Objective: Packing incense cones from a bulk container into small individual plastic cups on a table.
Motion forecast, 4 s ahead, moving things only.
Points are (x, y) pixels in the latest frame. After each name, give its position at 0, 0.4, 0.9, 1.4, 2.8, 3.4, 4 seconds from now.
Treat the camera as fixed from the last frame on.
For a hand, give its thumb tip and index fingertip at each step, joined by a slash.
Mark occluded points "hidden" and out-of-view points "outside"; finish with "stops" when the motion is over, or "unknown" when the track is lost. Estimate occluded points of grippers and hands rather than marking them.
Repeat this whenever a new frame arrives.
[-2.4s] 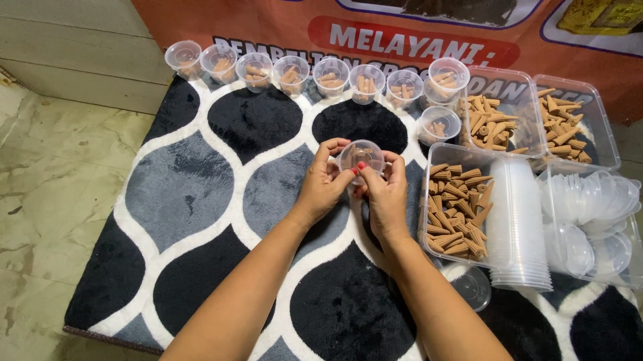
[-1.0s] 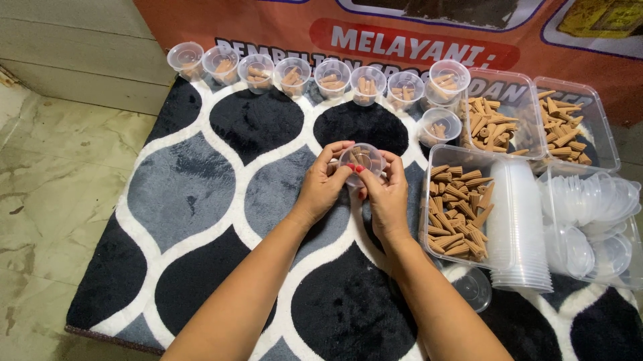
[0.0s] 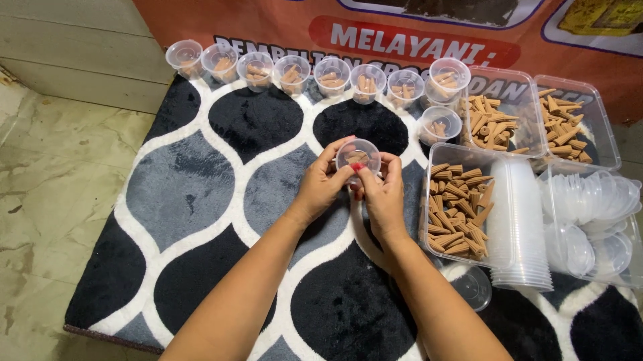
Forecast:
left hand: (355, 167)/(351, 137) (351, 158)/(347, 150) (342, 149)/(346, 151) (356, 178)/(348, 151) (348, 170)/(345, 151) (348, 167)/(346, 149) (350, 174)/(344, 151)
right hand: (361, 163)/(372, 155) (375, 157)/(366, 146) (345, 169)/(364, 151) (368, 157)/(372, 162) (369, 159)/(380, 159) (360, 164)/(372, 158) (370, 157)/(375, 161)

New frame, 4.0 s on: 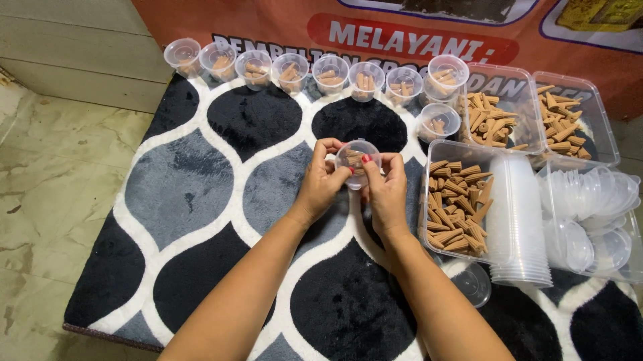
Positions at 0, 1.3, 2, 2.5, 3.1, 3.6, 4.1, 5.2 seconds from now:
left hand: (349, 172)/(343, 149) (351, 166)/(345, 136) (349, 171)/(344, 141) (354, 167)/(343, 137) (356, 166)/(348, 138) (346, 153)/(350, 144) (359, 166)/(341, 145) (364, 174)/(342, 145)
right hand: (368, 155)/(374, 158) (367, 156)/(373, 153) (364, 158)/(377, 149) (366, 158)/(380, 150) (365, 159)/(381, 150) (367, 157)/(373, 162) (371, 153)/(364, 141) (379, 151)/(368, 142)

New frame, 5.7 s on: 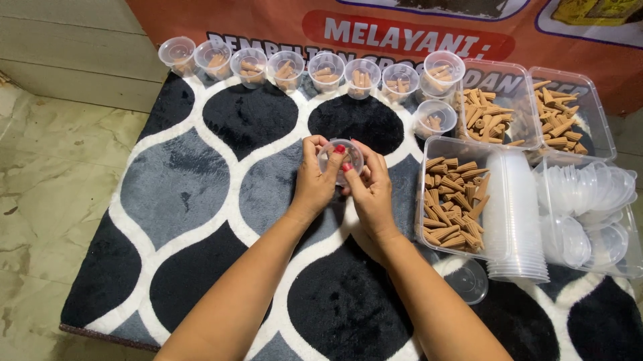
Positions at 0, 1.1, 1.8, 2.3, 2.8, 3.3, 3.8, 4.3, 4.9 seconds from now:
clear lidded plastic cup of incense cones: (341, 161) (353, 159) (340, 166) (355, 162) (344, 161) (351, 151) (358, 156) (351, 165) (365, 158)
left hand: (342, 148)/(328, 146) (338, 154)/(341, 142) (333, 151)/(338, 145) (350, 167)/(344, 146) (339, 153)/(341, 137) (346, 159)/(336, 137) (346, 173)/(343, 144) (338, 152)/(345, 147) (356, 176)/(344, 150)
right hand: (345, 165)/(352, 141) (369, 154)/(372, 160) (337, 175)/(355, 145) (365, 151)/(362, 147) (358, 163)/(359, 160) (356, 163)/(370, 148) (362, 158)/(373, 151) (350, 165)/(364, 151) (383, 150)/(371, 140)

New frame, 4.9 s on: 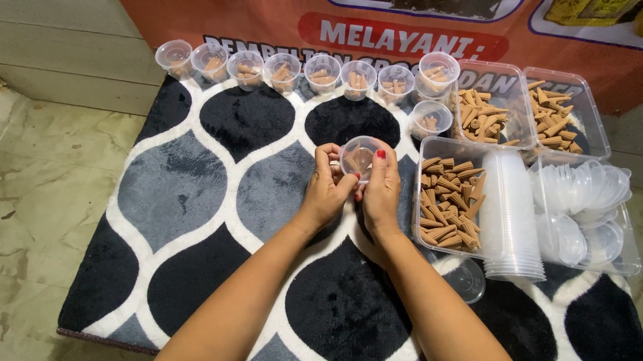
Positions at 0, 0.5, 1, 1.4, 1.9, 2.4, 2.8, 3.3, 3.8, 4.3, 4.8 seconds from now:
clear lidded plastic cup of incense cones: (362, 158) (342, 166) (350, 160) (355, 154) (354, 153) (358, 151) (355, 160) (355, 157) (355, 161) (358, 156) (355, 161)
left hand: (353, 177)/(341, 151) (338, 152)/(345, 146) (337, 160)/(338, 145) (345, 169)/(335, 146) (350, 174)/(334, 142) (350, 166)/(338, 138) (337, 156)/(343, 142) (341, 157)/(345, 140) (340, 156)/(345, 144) (347, 165)/(343, 142) (345, 156)/(346, 140)
right hand: (380, 151)/(368, 141) (345, 173)/(349, 153) (352, 162)/(366, 157) (357, 155)/(370, 147) (362, 154)/(372, 156) (360, 154)/(374, 147) (358, 159)/(371, 151) (359, 157)/(372, 148) (371, 152)/(374, 155) (364, 156)/(376, 149) (357, 154)/(369, 148)

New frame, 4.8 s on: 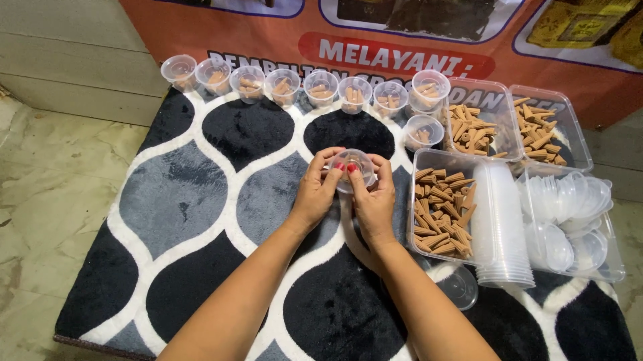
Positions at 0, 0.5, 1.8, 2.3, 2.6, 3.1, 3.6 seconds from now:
left hand: (342, 165)/(343, 151) (337, 166)/(340, 155) (346, 177)/(331, 152) (348, 178)/(337, 152) (337, 167)/(340, 152) (343, 167)/(345, 148) (346, 175)/(344, 151)
right hand: (354, 164)/(366, 158) (366, 164)/(366, 158) (363, 165)/(374, 162) (359, 164)/(372, 158) (363, 164)/(370, 159) (353, 169)/(373, 159) (369, 160)/(369, 166)

